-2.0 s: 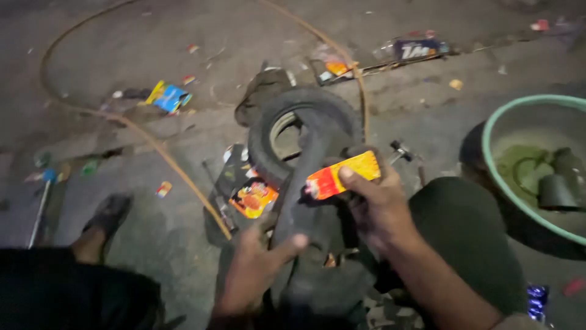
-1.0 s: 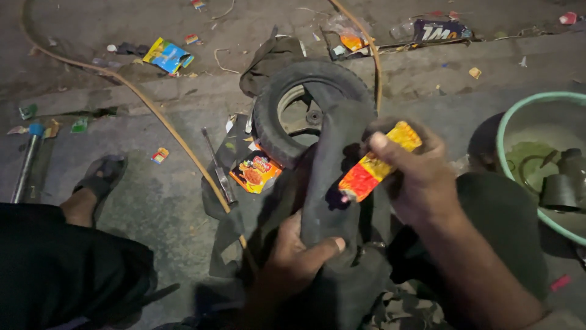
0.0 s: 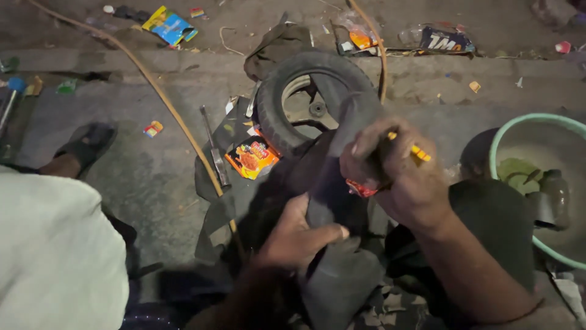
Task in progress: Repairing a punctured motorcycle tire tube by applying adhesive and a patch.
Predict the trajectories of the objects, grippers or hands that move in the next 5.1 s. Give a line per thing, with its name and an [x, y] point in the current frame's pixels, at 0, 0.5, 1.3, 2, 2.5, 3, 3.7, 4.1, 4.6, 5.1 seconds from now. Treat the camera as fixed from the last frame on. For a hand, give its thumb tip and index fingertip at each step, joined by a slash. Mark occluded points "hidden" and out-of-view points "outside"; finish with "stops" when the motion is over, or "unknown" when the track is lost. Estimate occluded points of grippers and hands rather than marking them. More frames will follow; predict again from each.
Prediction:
black rubber inner tube: [335, 202] [334, 198] [334, 198] [339, 198] [340, 197] [346, 197] [343, 197] [341, 194] [348, 192] [381, 157]
yellow and red adhesive tube: [389, 165] [389, 167] [381, 181] [390, 235] [380, 252] [373, 265] [377, 252] [379, 255] [405, 240] [517, 246]
left hand: [342, 231]/[339, 202] [339, 233]/[343, 207] [339, 236]/[347, 210] [342, 238]/[351, 203] [341, 242]/[349, 212] [344, 246]/[351, 212] [339, 246]/[345, 222] [337, 246]/[347, 215] [342, 249]/[348, 225] [385, 205]/[387, 171]
right hand: [408, 141]/[365, 157] [460, 157]/[377, 168] [421, 179]/[377, 188] [368, 284]/[345, 198] [369, 300]/[347, 206] [362, 309]/[341, 217] [371, 305]/[344, 219] [368, 305]/[345, 212] [378, 286]/[358, 194] [552, 258]/[474, 204]

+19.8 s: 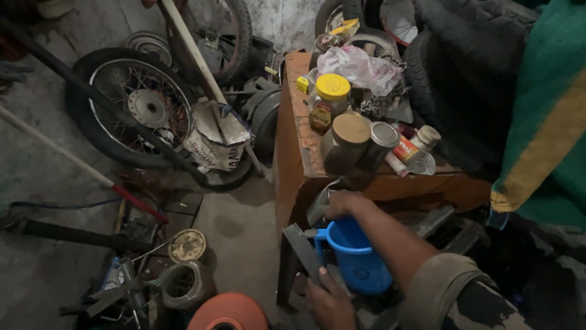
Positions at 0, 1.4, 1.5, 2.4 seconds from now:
right hand: [327, 221]/[334, 208] [319, 224]/[330, 218] [319, 224]/[327, 219] [328, 217]/[336, 212]

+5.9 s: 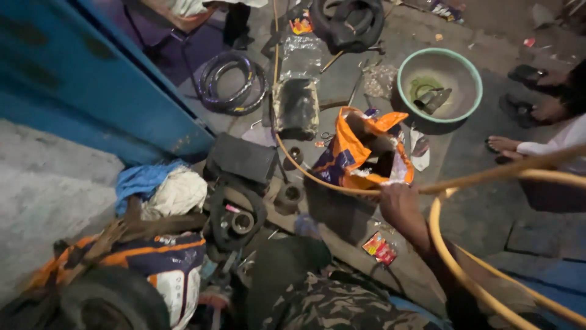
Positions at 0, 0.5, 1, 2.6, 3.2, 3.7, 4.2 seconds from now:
small blue tire patch: hidden hidden hidden outside outside [334, 46] [345, 19]
right hand: [384, 195]/[387, 196] [409, 220]/[408, 213] [416, 230]/[410, 215] outside outside [336, 42]/[336, 44] [348, 17]/[349, 20]

